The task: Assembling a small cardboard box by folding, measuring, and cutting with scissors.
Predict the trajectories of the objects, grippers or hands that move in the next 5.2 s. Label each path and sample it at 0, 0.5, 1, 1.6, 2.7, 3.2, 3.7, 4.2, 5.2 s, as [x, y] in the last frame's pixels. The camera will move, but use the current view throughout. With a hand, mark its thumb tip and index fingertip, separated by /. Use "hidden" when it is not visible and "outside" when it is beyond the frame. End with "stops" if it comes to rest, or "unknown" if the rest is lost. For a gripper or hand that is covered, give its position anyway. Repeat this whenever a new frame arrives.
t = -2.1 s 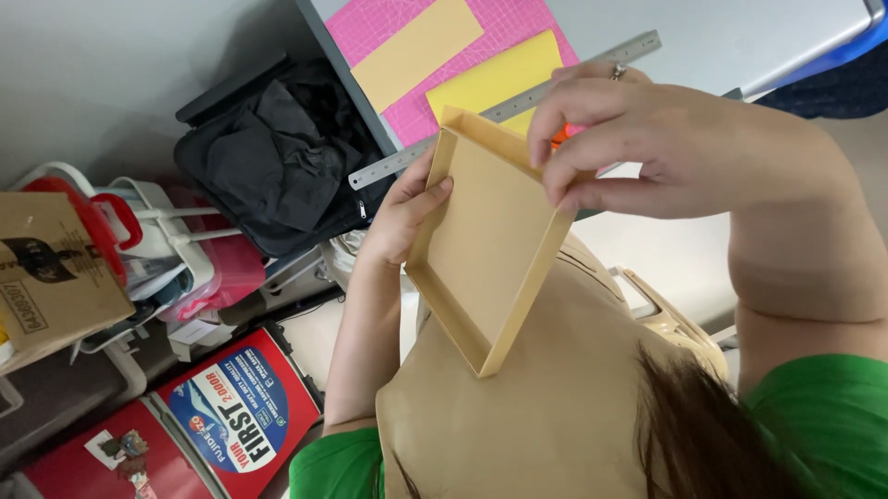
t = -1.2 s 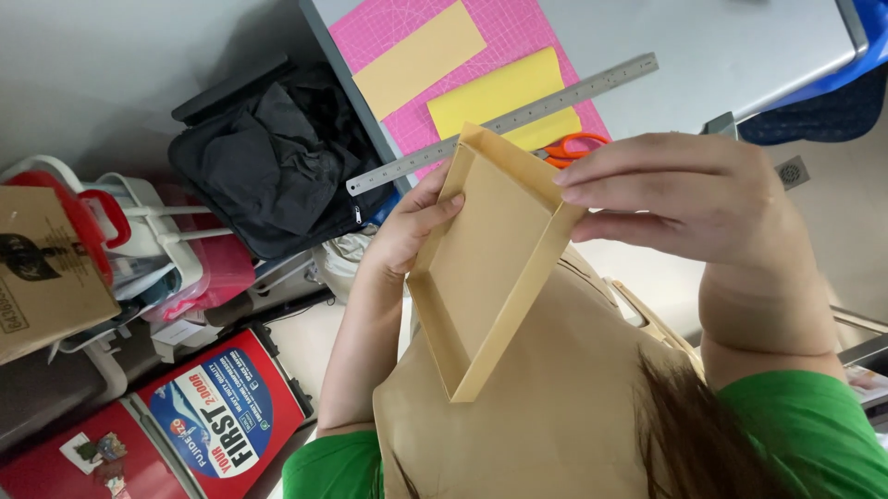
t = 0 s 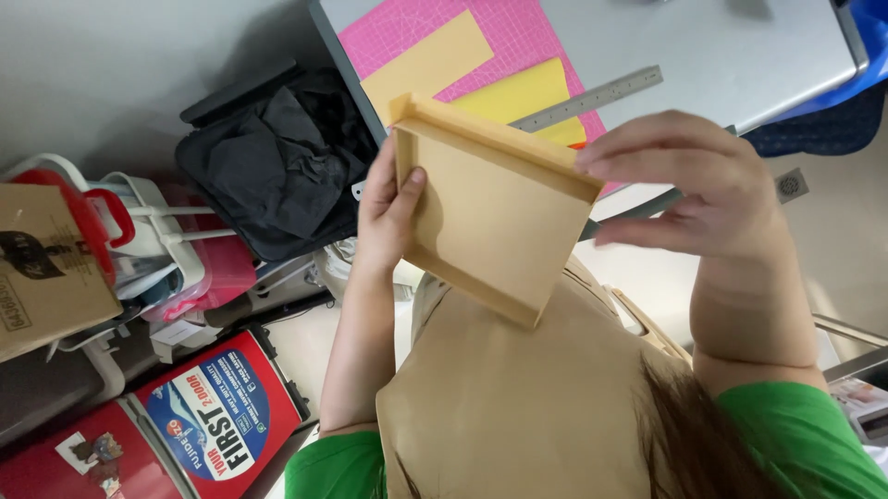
shallow tan cardboard box: [491, 208] [506, 200] [501, 202] [484, 202] [483, 207] [489, 199] [497, 182] [496, 166] [468, 220]
left hand: [416, 174]/[400, 131] [410, 191]/[408, 152] [379, 210]/[382, 186] [363, 222]/[344, 224] [367, 236]/[338, 245] [380, 239]/[351, 240] [388, 229]/[371, 224] [413, 202]/[355, 170] [445, 111]/[454, 112]
right hand: [591, 239]/[597, 170] [570, 174]/[560, 149] [628, 167]/[580, 142] [615, 186]/[623, 175] [625, 172]/[625, 178] [629, 155]/[624, 161] [621, 140]/[624, 142] [577, 162]/[600, 140] [473, 141]/[484, 157]

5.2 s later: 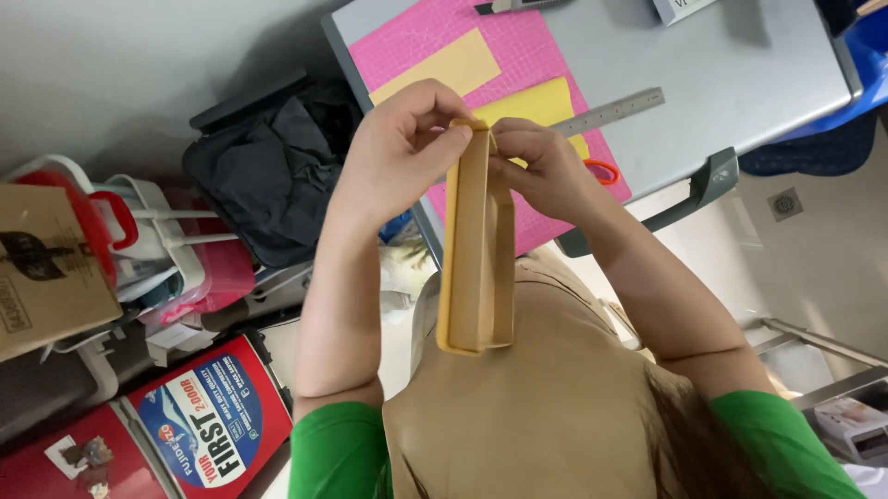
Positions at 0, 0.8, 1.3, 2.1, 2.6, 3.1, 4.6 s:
left hand: [458, 131]/[467, 132] [447, 172]/[445, 168] [449, 171]/[454, 170] [457, 169]/[463, 162] [451, 168]/[456, 162] [454, 168]/[462, 165] [448, 166]/[455, 158]
right hand: [482, 158]/[492, 174] [452, 177]/[448, 171] [463, 165]/[461, 164] [469, 154]/[471, 163] [467, 160]/[460, 159] [466, 154]/[468, 161] [472, 158]/[463, 160]

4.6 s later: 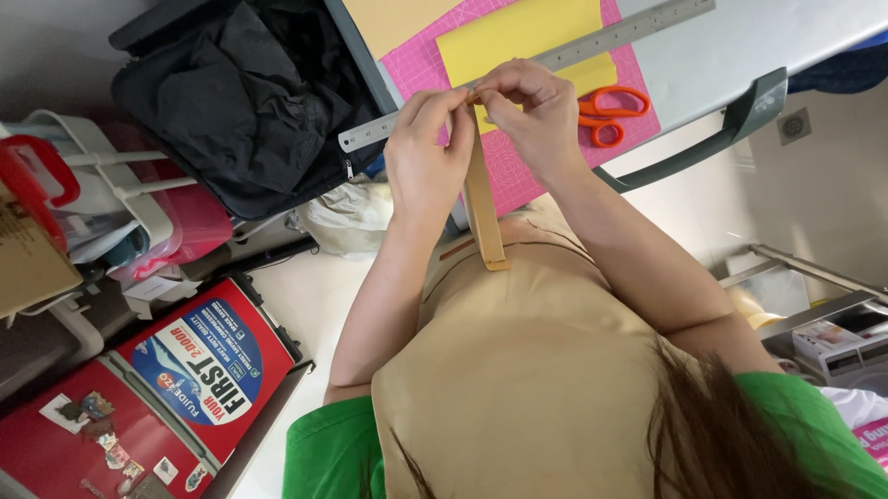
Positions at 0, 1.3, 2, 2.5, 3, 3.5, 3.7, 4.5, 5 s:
shallow tan cardboard box: [480, 191] [451, 165] [503, 26] [530, 48] [475, 109] [490, 107] [526, 96] [575, 99] [531, 81]
left hand: [457, 106]/[467, 95] [423, 145]/[373, 63] [479, 159]/[435, 93] [451, 135]/[431, 98] [370, 96]/[359, 79] [372, 96]/[335, 59] [463, 144]/[383, 61] [519, 215]/[445, 90] [488, 174]/[374, 135]
right hand: [487, 94]/[475, 96] [540, 135]/[551, 48] [595, 70]/[598, 47] [584, 126]/[589, 72] [559, 164]/[564, 115] [566, 155]/[571, 110] [555, 153]/[561, 104] [651, 54]/[658, 30] [573, 86]/[588, 64]

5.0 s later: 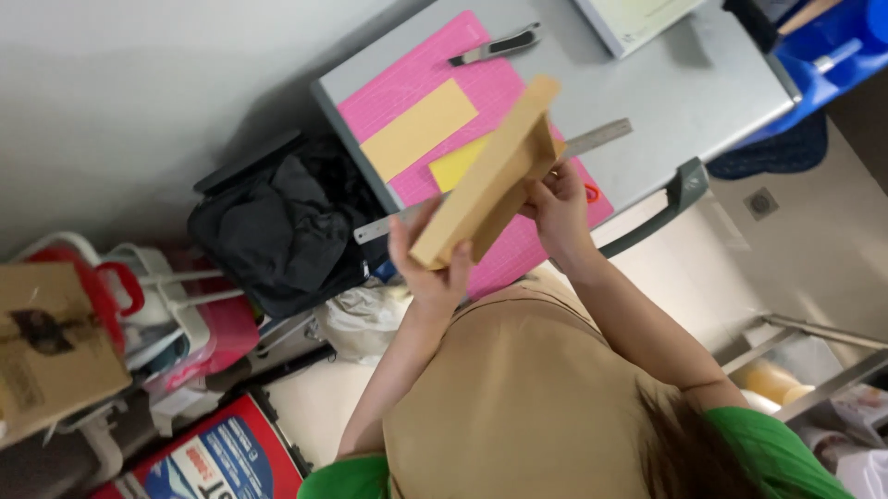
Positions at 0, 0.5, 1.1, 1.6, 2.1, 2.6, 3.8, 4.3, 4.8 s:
shallow tan cardboard box: [491, 177] [516, 171] [507, 181] [532, 176] [530, 177] [533, 176] [450, 246] [441, 171] [453, 141]
left hand: [468, 240]/[384, 218] [463, 257]/[449, 260] [451, 271]/[424, 218] [468, 277]/[448, 261] [460, 270]/[443, 225] [488, 269]/[473, 225] [444, 216]/[434, 217] [415, 214]/[394, 205] [456, 199]/[439, 187]
right hand: [526, 180]/[534, 165] [513, 200]/[522, 187] [513, 206]/[519, 196] [522, 207]/[531, 193] [512, 209]/[518, 197] [512, 214]/[504, 210] [509, 210]/[527, 204] [517, 187]/[532, 172] [486, 197]/[501, 175]

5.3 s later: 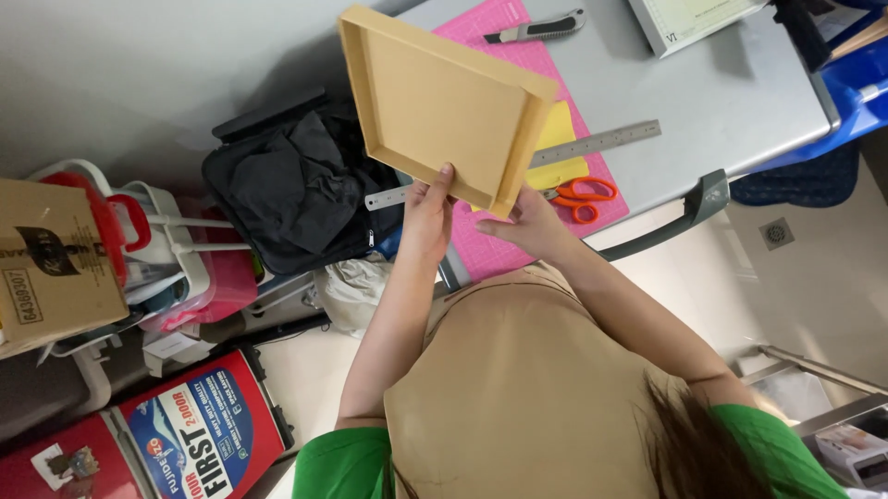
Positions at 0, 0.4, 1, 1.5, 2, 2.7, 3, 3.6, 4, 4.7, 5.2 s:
shallow tan cardboard box: [447, 111] [413, 115] [402, 95] [404, 97] [376, 97] [335, 118] [361, 115] [464, 118] [479, 119] [488, 125] [495, 134]
orange-handled scissors: [563, 194] [563, 194] [540, 192] [559, 199] [566, 214] [552, 198] [538, 209] [517, 256] [506, 253] stops
left hand: [449, 165]/[453, 156] [441, 161]/[449, 158] [403, 160]/[401, 142] [404, 150]/[407, 136] [400, 144]/[404, 125] [410, 147]/[414, 116] [426, 150]/[425, 122] [406, 127]/[399, 110] [406, 123]/[398, 104] [407, 119]/[398, 105] [403, 120]/[407, 106]
right hand: [468, 235]/[479, 179] [457, 204]/[461, 191] [532, 205]/[536, 204] [586, 224]/[590, 207] [598, 244]/[595, 228] [567, 246]/[566, 238] [558, 256]/[551, 256] [548, 305]/[546, 301] [538, 303]/[539, 301] [538, 303]/[539, 301] [539, 310]/[542, 307]

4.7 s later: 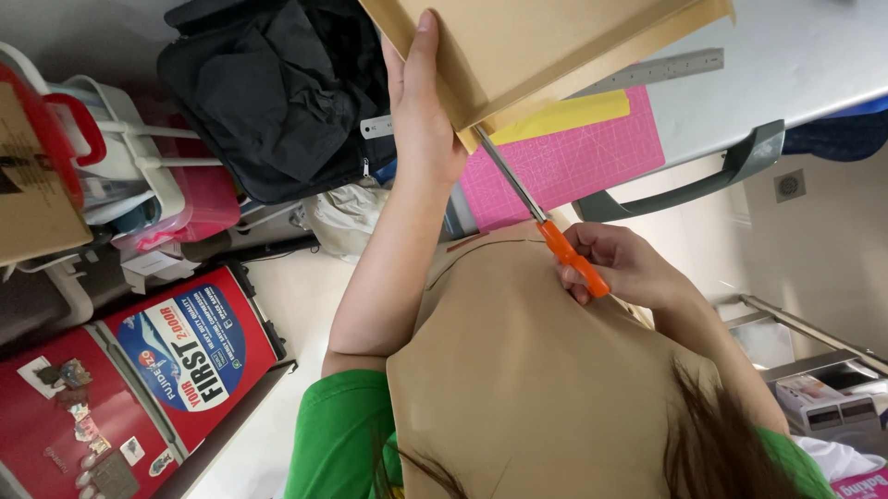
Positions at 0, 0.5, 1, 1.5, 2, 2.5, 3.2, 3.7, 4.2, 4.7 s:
shallow tan cardboard box: [534, 42] [541, 55] [539, 64] [528, 66] [511, 70] [476, 89] [396, 107] [437, 100] [450, 98] [474, 96]
left hand: [426, 24]/outside [420, 25]/[425, 2] [422, 22]/outside [426, 26]/[432, 8] [418, 25]/[456, 15] [422, 24]/[456, 26] [429, 8]/[463, 14] [432, 20]/[467, 23] [434, 25]/[469, 30] [441, 27]/[475, 32]
right hand: [561, 271]/[562, 268] [562, 280]/[565, 276] [565, 283]/[567, 276] [566, 283]/[569, 283] [567, 290]/[566, 286] [560, 291]/[554, 281] [561, 293]/[557, 285] [562, 292]/[560, 282] stops

